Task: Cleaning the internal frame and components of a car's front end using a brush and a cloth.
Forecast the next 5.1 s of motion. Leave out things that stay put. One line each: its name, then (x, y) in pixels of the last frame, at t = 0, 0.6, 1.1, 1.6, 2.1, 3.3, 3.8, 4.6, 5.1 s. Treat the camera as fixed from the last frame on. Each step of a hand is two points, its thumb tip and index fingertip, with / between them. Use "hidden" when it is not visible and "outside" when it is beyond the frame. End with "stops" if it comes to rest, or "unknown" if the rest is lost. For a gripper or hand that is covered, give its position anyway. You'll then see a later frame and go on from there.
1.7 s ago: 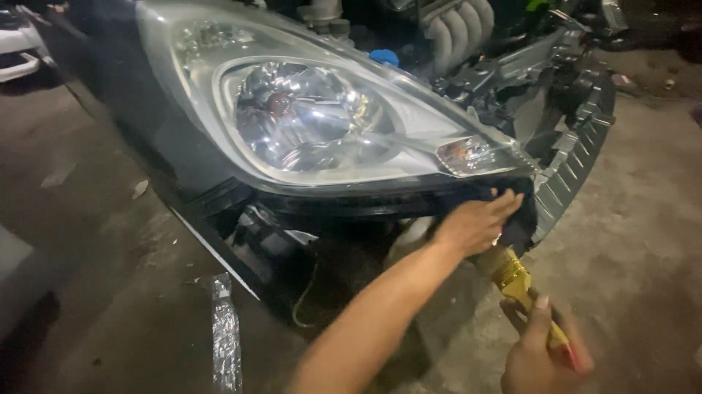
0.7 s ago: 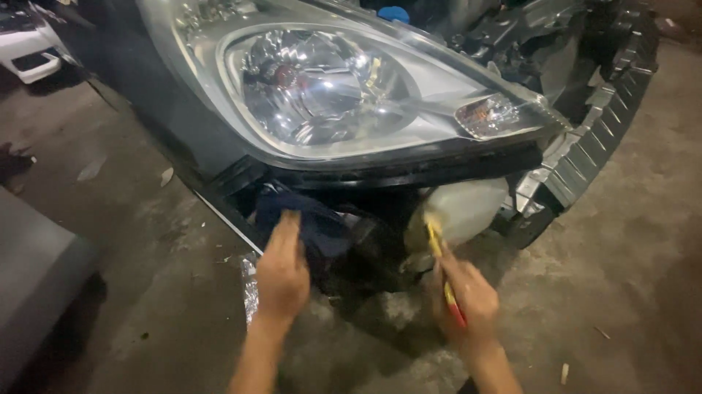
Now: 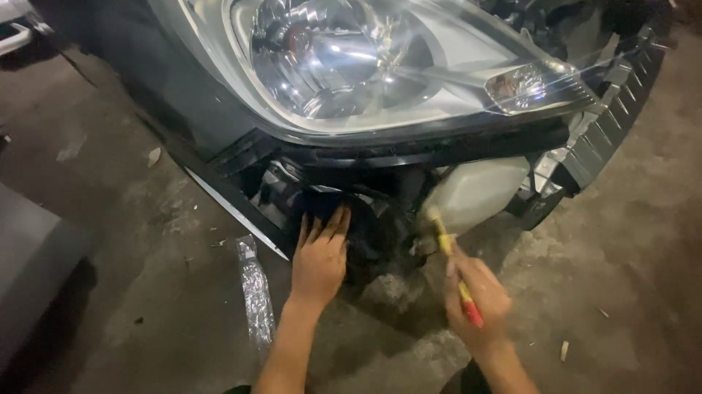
yellow paintbrush with red tip: (452, 260) (451, 288) (460, 279) (479, 274) (533, 240) (587, 222) (536, 269) (550, 268) (560, 268)
dark blue cloth: (327, 217) (338, 222) (342, 224) (344, 221) (392, 243) (513, 198) (517, 170) (448, 197) (386, 252)
left hand: (343, 241)/(348, 211) (346, 242)/(349, 212) (347, 242)/(349, 211) (345, 242)/(348, 210) (383, 251)/(376, 221) (500, 213)/(515, 182) (533, 211)/(544, 180) (487, 210)/(507, 185) (385, 270)/(406, 261)
right hand: (441, 274)/(441, 267) (462, 284)/(458, 301) (477, 278)/(467, 281) (492, 272)/(484, 271) (560, 234)/(558, 245) (594, 218)/(588, 212) (553, 262)/(549, 266) (573, 268)/(570, 276) (583, 264)/(578, 270)

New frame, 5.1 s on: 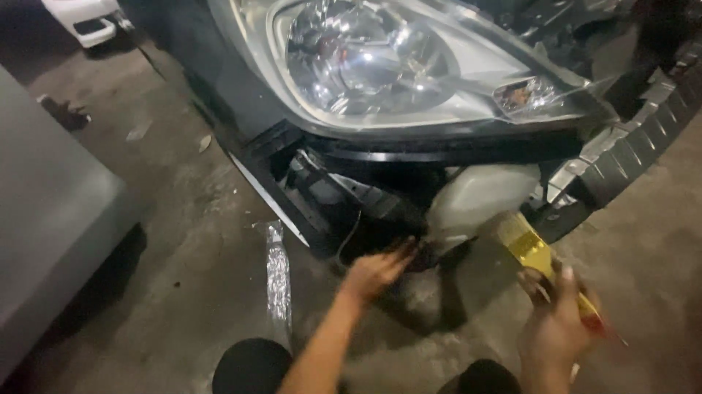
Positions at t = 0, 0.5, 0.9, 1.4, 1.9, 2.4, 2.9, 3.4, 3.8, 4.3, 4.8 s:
yellow paintbrush with red tip: (545, 270) (441, 280) (455, 260) (444, 267) (476, 252) (627, 239) (693, 166) outside (636, 142) (602, 174) (610, 149)
dark blue cloth: (389, 243) (324, 222) (357, 230) (387, 251) (389, 312) (549, 254) (585, 218) (546, 195) (565, 209) (592, 262) (582, 246)
left hand: (387, 260)/(407, 254) (312, 223)/(290, 203) (338, 222)/(336, 207) (349, 236)/(350, 236) (398, 353)/(387, 345) (535, 226)/(525, 249) (570, 199)/(533, 226) (591, 175)/(562, 195) (561, 208)/(542, 227) (579, 255)/(575, 279) (578, 247)/(584, 269)
right hand: (568, 268)/(563, 274) (440, 281)/(442, 272) (445, 268)/(448, 257) (437, 268)/(442, 253) (472, 244)/(463, 244) (617, 231)/(599, 229) (693, 155)/(675, 175) outside (641, 139)/(628, 145) (609, 169)/(606, 178) (611, 144)/(602, 156)

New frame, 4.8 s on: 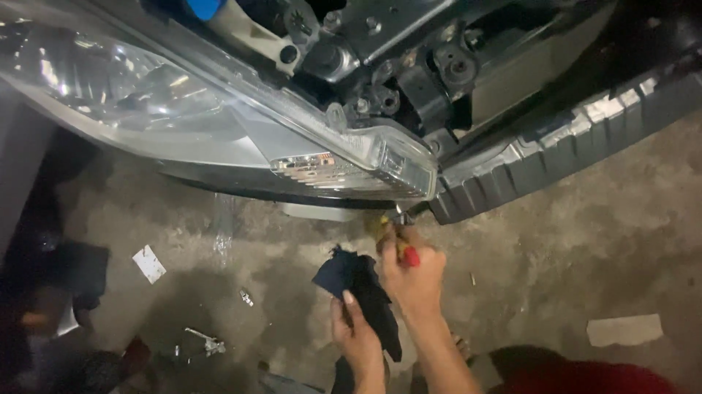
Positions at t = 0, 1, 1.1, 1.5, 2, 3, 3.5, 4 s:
yellow paintbrush with red tip: (397, 238) (457, 243) (442, 247) (490, 236) (467, 254) (439, 258) (421, 273) (444, 254)
dark blue cloth: (360, 290) (382, 257) (384, 258) (384, 257) (396, 254) (373, 272) (372, 268) (381, 267)
left hand: (344, 298)/(351, 306) (369, 249)/(361, 246) (371, 249)/(362, 246) (382, 249)/(357, 242) (383, 244)/(367, 243) (362, 265)/(357, 255) (363, 266)/(352, 264) (371, 269)/(357, 267)
right hand: (394, 238)/(392, 238) (458, 258)/(464, 271) (459, 257)/(465, 273) (473, 245)/(473, 242) (473, 266)/(470, 261) (447, 254)/(444, 259) (434, 266)/(427, 256) (445, 250)/(435, 239)

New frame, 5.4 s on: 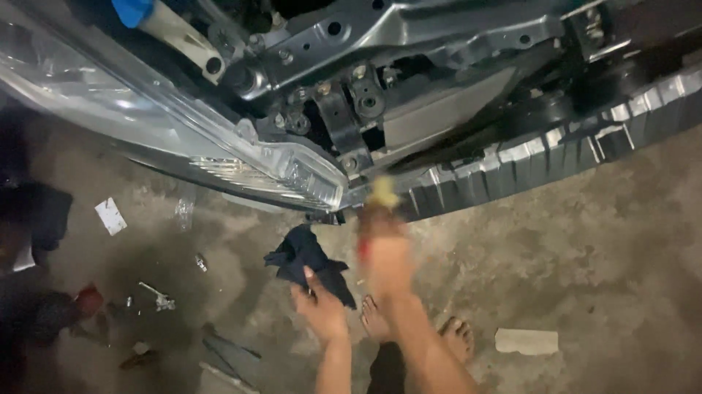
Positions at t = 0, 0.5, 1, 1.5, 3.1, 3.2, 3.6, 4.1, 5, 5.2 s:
yellow paintbrush with red tip: (375, 213) (473, 269) (460, 261) (521, 293) (435, 262) (421, 248) (481, 249) (446, 240) (500, 205) (489, 214)
dark blue cloth: (307, 263) (320, 216) (363, 209) (391, 201) (341, 277) (344, 278) (346, 251) (376, 229) (391, 223) (396, 222)
left hand: (308, 272)/(311, 280) (348, 218)/(333, 210) (396, 215)/(396, 212) (394, 226)/(421, 205) (316, 287)/(317, 285) (319, 284)/(322, 283) (327, 253)/(323, 253) (357, 238)/(350, 244) (379, 224)/(370, 240) (390, 227)/(376, 239)
right hand: (370, 244)/(371, 221) (464, 265)/(470, 261) (460, 266)/(460, 265) (521, 288)/(521, 290) (443, 275)/(444, 276) (436, 251)/(423, 243) (497, 255)/(486, 247) (462, 259)/(456, 249) (489, 226)/(489, 206) (495, 239)/(490, 220)

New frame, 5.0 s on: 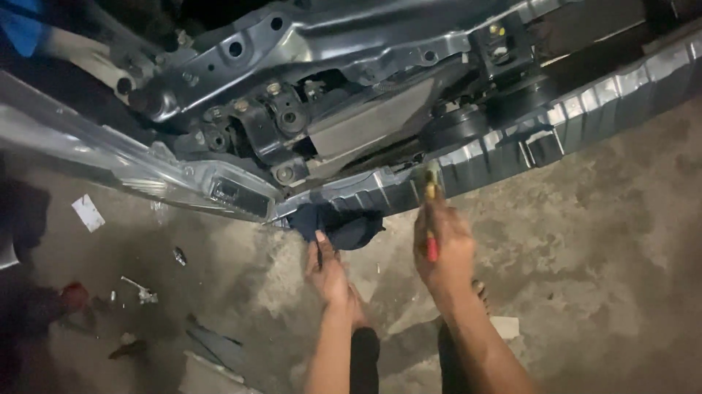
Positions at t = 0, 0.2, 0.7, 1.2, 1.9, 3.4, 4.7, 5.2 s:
yellow paintbrush with red tip: (431, 210) (426, 217) (499, 244) (549, 211) (569, 203) (578, 178) (641, 229) (632, 131)
dark blue cloth: (335, 227) (340, 225) (362, 199) (427, 186) (470, 174) (346, 197) (479, 186) (460, 181)
left hand: (319, 229)/(318, 242) (330, 232)/(324, 241) (401, 193)/(374, 183) (437, 209)/(454, 184) (458, 193)/(483, 168) (358, 226)/(377, 209) (500, 199)/(528, 174) (474, 202)/(498, 191)
right hand: (420, 231)/(421, 211) (430, 241)/(428, 223) (494, 253)/(495, 257) (556, 210)/(540, 202) (574, 199)/(556, 197) (555, 225)/(558, 192) (634, 239)/(620, 227) (637, 142)/(604, 122)

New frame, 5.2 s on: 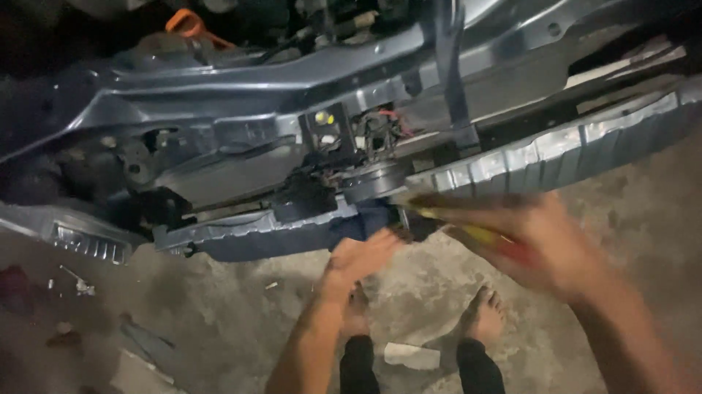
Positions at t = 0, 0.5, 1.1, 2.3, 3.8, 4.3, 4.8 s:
yellow paintbrush with red tip: (466, 230) (474, 190) (473, 244) (565, 237) (638, 188) (578, 217) (552, 243)
dark blue cloth: (367, 224) (321, 228) (363, 271) (410, 225) (411, 216) (411, 221) (415, 224)
left hand: (379, 248)/(403, 239) (315, 243)/(345, 220) (364, 281)/(336, 256) (426, 255)/(440, 240) (425, 234)/(430, 200) (428, 230)/(425, 198) (433, 226)/(425, 198)
right hand: (469, 242)/(443, 215) (480, 207)/(484, 215) (473, 250)/(475, 253) (559, 241)/(551, 224) (628, 208)/(609, 188) (554, 245)/(557, 235) (542, 251)/(548, 245)

